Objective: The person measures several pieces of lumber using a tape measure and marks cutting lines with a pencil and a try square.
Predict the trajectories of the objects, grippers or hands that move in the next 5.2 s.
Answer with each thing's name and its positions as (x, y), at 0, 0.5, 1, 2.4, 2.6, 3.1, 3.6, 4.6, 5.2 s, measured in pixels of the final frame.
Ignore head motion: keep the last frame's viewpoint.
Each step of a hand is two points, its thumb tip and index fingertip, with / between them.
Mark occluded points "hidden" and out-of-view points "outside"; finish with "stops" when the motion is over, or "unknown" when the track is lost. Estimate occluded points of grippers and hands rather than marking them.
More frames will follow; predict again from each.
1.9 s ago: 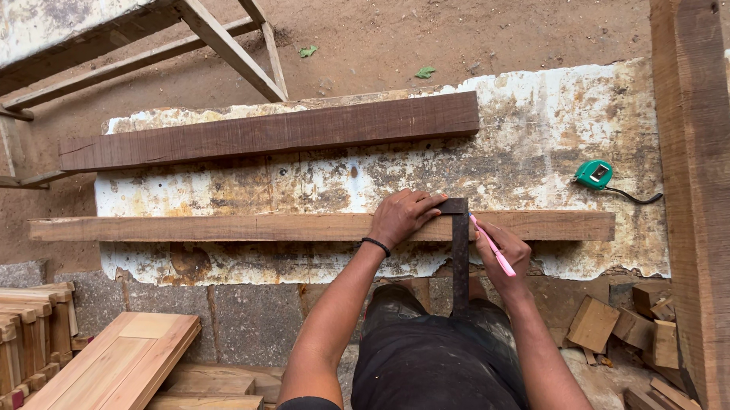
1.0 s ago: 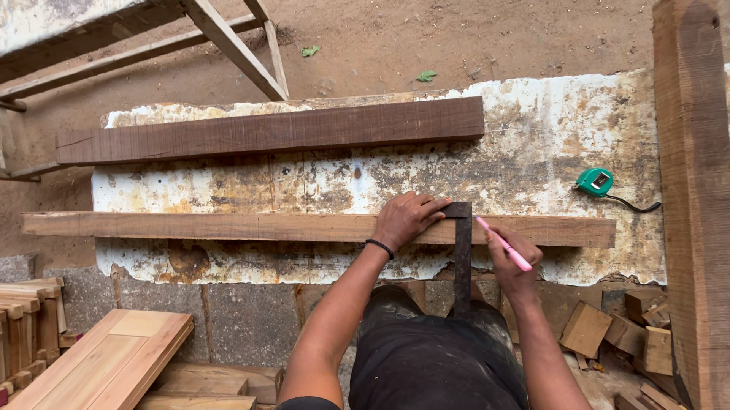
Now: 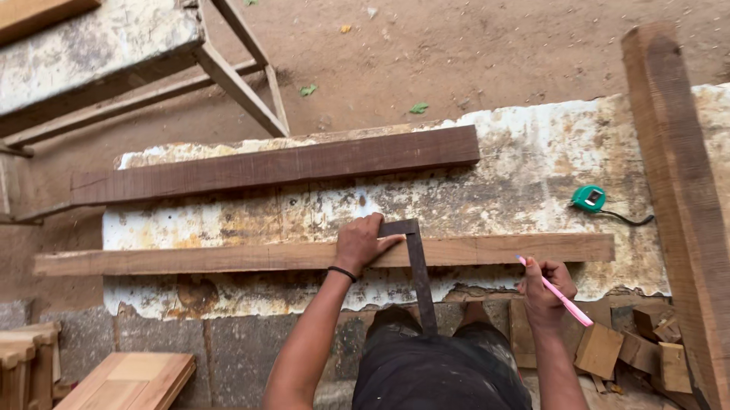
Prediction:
pink pen: (555, 292) (518, 283) (508, 274) (538, 275) (489, 253) (297, 254) (287, 269) (284, 279) (300, 286)
metal try square: (417, 264) (415, 266) (412, 260) (368, 283) (310, 320) hidden hidden hidden hidden
left hand: (403, 240)/(377, 224) (400, 237)/(373, 228) (399, 234)/(374, 225) (336, 274)/(307, 275) (289, 320)/(268, 323) (237, 406)/outside (222, 383)/(212, 397) (219, 388)/(211, 400) (219, 386)/(217, 390)
right hand: (527, 262)/(531, 267) (490, 252)/(495, 251) (486, 251)/(489, 252) (510, 254)/(508, 249) (447, 242)/(444, 244) (274, 239)/(275, 231) (268, 257)/(271, 254) (265, 263)/(269, 261) (281, 274)/(283, 279)

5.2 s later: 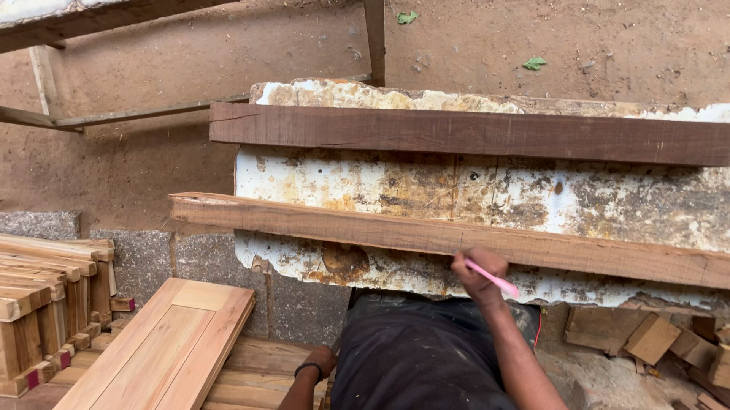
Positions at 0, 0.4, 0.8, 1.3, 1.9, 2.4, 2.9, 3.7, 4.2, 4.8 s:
pink pen: (488, 276) (485, 301) (516, 298) (504, 248) (574, 256) (574, 275) (390, 258) (342, 268) (351, 269) (366, 316)
metal try square: hidden hidden hidden hidden hidden hidden (327, 342) (310, 355) (309, 373) (314, 370)
long light-brown wooden beam: (508, 245) (508, 245) (508, 245) (501, 230) (496, 241) (528, 246) stops
left hand: (336, 361)/(332, 364) (337, 359)/(334, 370) (348, 370)/(339, 375) (360, 357)/(349, 366) (352, 379)/(346, 387) (347, 378)/(346, 388) (338, 393)/(331, 409) (320, 380)/(310, 393) (322, 383)/(313, 394) (325, 383)/(316, 386)
right hand: (461, 259)/(460, 264) (456, 283)/(453, 282) (505, 271)/(502, 258) (498, 258)/(497, 215) (545, 279)/(541, 238) (570, 246)/(567, 209) (356, 240)/(356, 233) (319, 251)/(320, 252) (326, 243)/(328, 247) (341, 308)/(339, 291)

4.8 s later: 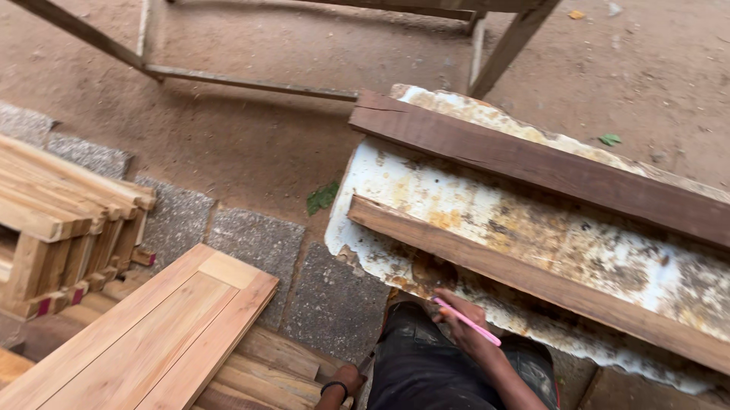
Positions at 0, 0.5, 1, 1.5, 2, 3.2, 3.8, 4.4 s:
pink pen: (467, 321) (569, 394) (582, 389) (577, 389) outside outside outside (565, 405)
metal try square: (367, 360) (399, 326) (387, 339) (493, 238) (521, 213) (535, 221) stops
left hand: (372, 376)/(359, 376) (381, 348)/(372, 342) (357, 322)/(354, 313) (459, 224)/(438, 207) (496, 199)/(479, 187) (530, 222)/(510, 211) (547, 331)/(547, 299) (579, 386)/(580, 383)
right hand: (443, 306)/(439, 289) (563, 364)/(557, 354) (576, 361)/(575, 361) (571, 364)/(571, 361) outside outside outside (552, 393)/(555, 385)

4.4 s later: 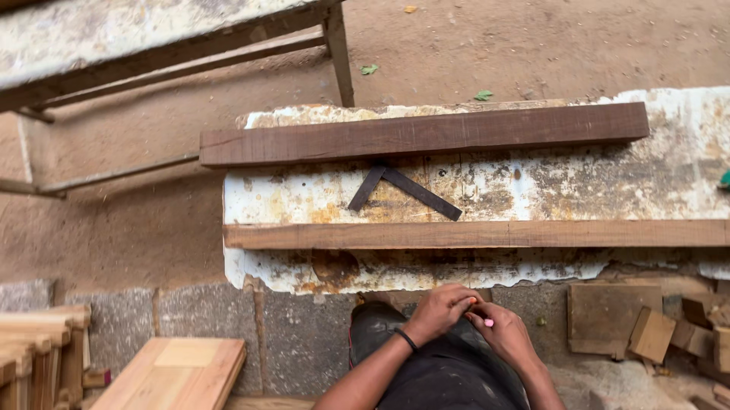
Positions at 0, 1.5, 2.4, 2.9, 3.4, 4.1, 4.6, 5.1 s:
pink pen: (486, 321) (598, 102) (586, 115) (551, 201) (671, 176) outside outside outside
metal try square: (408, 187) (411, 186) (384, 169) (515, 184) (638, 159) (681, 170) stops
dark-brown wooden beam: (424, 134) (424, 134) (424, 134) (424, 134) (424, 134) (448, 127) (435, 135) (446, 131)
green tape measure: (725, 180) (725, 180) (725, 180) (725, 180) (725, 180) (725, 180) outside outside
left hand: (475, 299)/(478, 295) (369, 187)/(362, 180) (349, 197)/(329, 199) (479, 186)/(465, 162) (545, 109)/(525, 79) (511, 129)/(488, 98) (501, 124)/(477, 107) (526, 159)/(500, 152)
right hand: (471, 316)/(475, 308) (569, 96)/(565, 86) (565, 103)/(560, 103) (534, 210)/(522, 191) (652, 174)/(647, 178) (718, 132)/outside outside outside

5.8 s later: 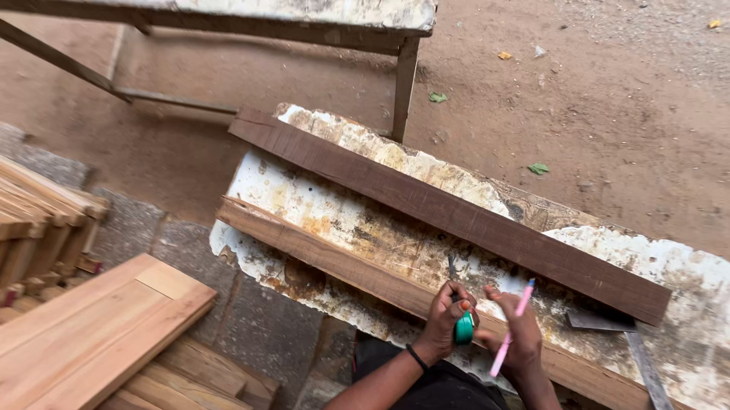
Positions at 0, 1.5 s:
pink pen: (512, 328) (550, 307)
green tape measure: (463, 327) (509, 310)
left hand: (464, 299)/(462, 292) (480, 269)/(475, 246)
right hand: (472, 331)/(491, 295) (534, 298)/(534, 305)

